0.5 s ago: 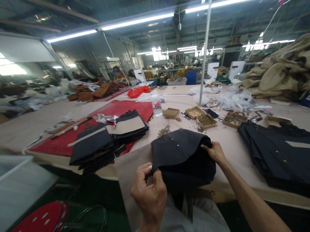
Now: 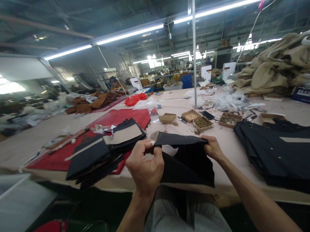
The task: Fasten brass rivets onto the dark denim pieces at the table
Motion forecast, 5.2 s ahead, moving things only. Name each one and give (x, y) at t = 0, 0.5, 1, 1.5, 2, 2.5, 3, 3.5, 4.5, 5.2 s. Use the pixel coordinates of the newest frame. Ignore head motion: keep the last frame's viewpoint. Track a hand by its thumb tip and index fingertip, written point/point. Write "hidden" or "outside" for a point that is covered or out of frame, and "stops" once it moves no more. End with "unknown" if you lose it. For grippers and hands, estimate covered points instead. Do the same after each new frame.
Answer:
dark denim bag with beige pocket: (183, 158) (188, 173) (191, 179) (192, 178) (190, 180) (187, 183) (188, 176) (187, 174) (185, 173) (184, 168)
left hand: (156, 147)/(156, 145) (173, 130)/(171, 132) (184, 134)/(185, 133) (194, 140)/(192, 140) (194, 162)/(190, 153) (183, 157)/(182, 154) (196, 163)/(201, 157) (200, 161)/(200, 159) (202, 158)/(199, 155) (195, 157)/(199, 158)
right hand: (202, 144)/(198, 143) (205, 153)/(207, 156) (203, 171)/(204, 171) (212, 163)/(212, 163) (207, 162)/(203, 152) (208, 162)/(200, 156) (208, 160)/(202, 155) (209, 161)/(205, 159) (208, 159)/(206, 154) (202, 134)/(201, 134)

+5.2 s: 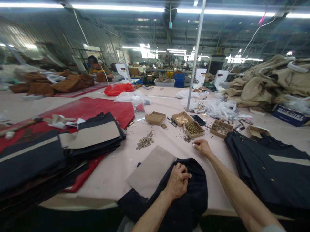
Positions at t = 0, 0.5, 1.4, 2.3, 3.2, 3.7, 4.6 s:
dark denim bag with beige pocket: (172, 192) (169, 183) (168, 199) (168, 195) (169, 191) (163, 188) (172, 202)
small brass buckle: hidden hidden hidden hidden hidden (153, 143) (188, 174)
small brass rivet: hidden (191, 139) (193, 177) (192, 175) hidden hidden hidden
left hand: (187, 177)/(192, 178) (183, 178)/(190, 178) (186, 178)/(191, 177) (185, 178)/(190, 176) (182, 181)/(187, 180) (183, 187)/(191, 182) (185, 175)/(187, 175)
right hand: (196, 145)/(194, 145) (193, 142)/(192, 141) (198, 179)/(195, 177) (195, 177)/(196, 175) (192, 154)/(194, 154) (155, 145)/(153, 142) (190, 174)/(192, 177)

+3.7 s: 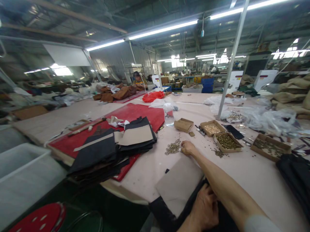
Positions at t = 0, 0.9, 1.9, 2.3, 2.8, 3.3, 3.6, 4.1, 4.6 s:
dark denim bag with beige pocket: (194, 200) (204, 220) stops
small brass buckle: (182, 148) (223, 193) (224, 197) (226, 198) (224, 197) (225, 199) (227, 199) (224, 198) (218, 189)
left hand: (217, 206)/(228, 205) (221, 194)/(222, 194) (221, 200)/(223, 193) (225, 196)/(224, 196) (222, 194)/(222, 198) (224, 197)/(223, 198) (225, 197)/(222, 198) (224, 201)/(224, 195) (219, 192)/(221, 191)
right hand: (184, 149)/(182, 146) (226, 195)/(229, 199) (230, 202)/(229, 198) (230, 202)/(230, 198) (228, 201)/(228, 197) (228, 201)/(228, 196) (230, 202)/(229, 197) (227, 200)/(228, 197) (229, 199)/(225, 193)

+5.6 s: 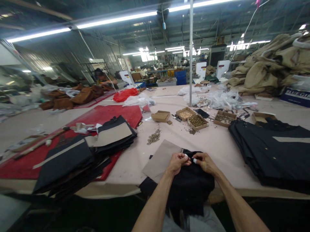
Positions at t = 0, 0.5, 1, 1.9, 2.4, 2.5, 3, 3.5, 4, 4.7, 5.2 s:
small brass buckle: (188, 158) (193, 158) (194, 159) (197, 160) (195, 160) (196, 160) (197, 161) (195, 162) (194, 161) (193, 161) (190, 158)
left hand: (189, 157)/(188, 159) (193, 158)/(192, 160) (193, 158)/(192, 160) (196, 162)/(196, 162) (195, 162)/(194, 162) (196, 162)/(194, 161) (195, 162)/(194, 162) (194, 162)/(193, 162) (194, 163)/(194, 163) (194, 162)/(192, 160) (189, 159)/(188, 157)
right hand: (196, 161)/(193, 160) (197, 160)/(194, 158) (199, 161)/(198, 159) (201, 162)/(199, 160) (203, 163)/(201, 162) (204, 164)/(201, 162) (201, 164)/(199, 165) (198, 166)/(195, 162) (198, 164)/(198, 163) (196, 162)/(196, 161) (194, 162)/(192, 158)

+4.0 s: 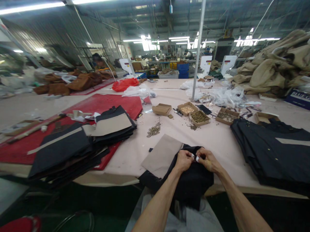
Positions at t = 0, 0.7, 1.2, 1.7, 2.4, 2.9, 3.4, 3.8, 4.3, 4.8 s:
left hand: (194, 159)/(194, 159) (194, 158)/(193, 156) (189, 154)/(188, 152) (188, 153)/(187, 152) (189, 159)/(190, 152) (189, 156)/(189, 152) (188, 156)/(188, 154) (187, 155)/(186, 152) (185, 155)/(183, 152) (186, 156)/(184, 153)
right hand: (199, 160)/(199, 160) (197, 158)/(197, 157) (195, 158)/(193, 154) (197, 159)/(194, 155) (198, 158)/(195, 154) (197, 158)/(194, 155) (196, 156)/(194, 155) (195, 156)/(194, 155) (202, 128)/(201, 127) (202, 130)/(202, 128)

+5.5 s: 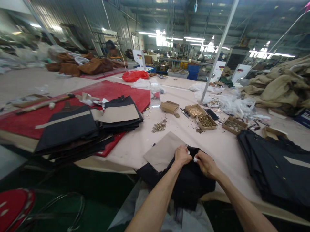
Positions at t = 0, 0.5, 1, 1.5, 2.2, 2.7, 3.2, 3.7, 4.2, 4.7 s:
dark denim bag with beige pocket: (179, 173) (179, 173) (180, 173) (180, 170) (182, 172) (180, 176) (182, 179) (173, 216) (191, 199) (194, 179)
left hand: (191, 158)/(189, 156) (190, 158)/(190, 156) (191, 158)/(190, 156) (190, 155)/(189, 154) (194, 175)/(193, 170) (182, 167)/(181, 169) (165, 182)/(162, 176) (94, 223)/(95, 211) (149, 190)/(146, 180) (177, 199)/(175, 199)
right hand: (199, 161)/(197, 161) (197, 160)/(195, 160) (197, 159)/(195, 159) (195, 158)/(196, 156) (197, 155)/(199, 155) (203, 155)/(201, 154) (202, 153)/(196, 149) (193, 156)/(188, 153) (212, 134)/(212, 128) (228, 149)/(223, 141)

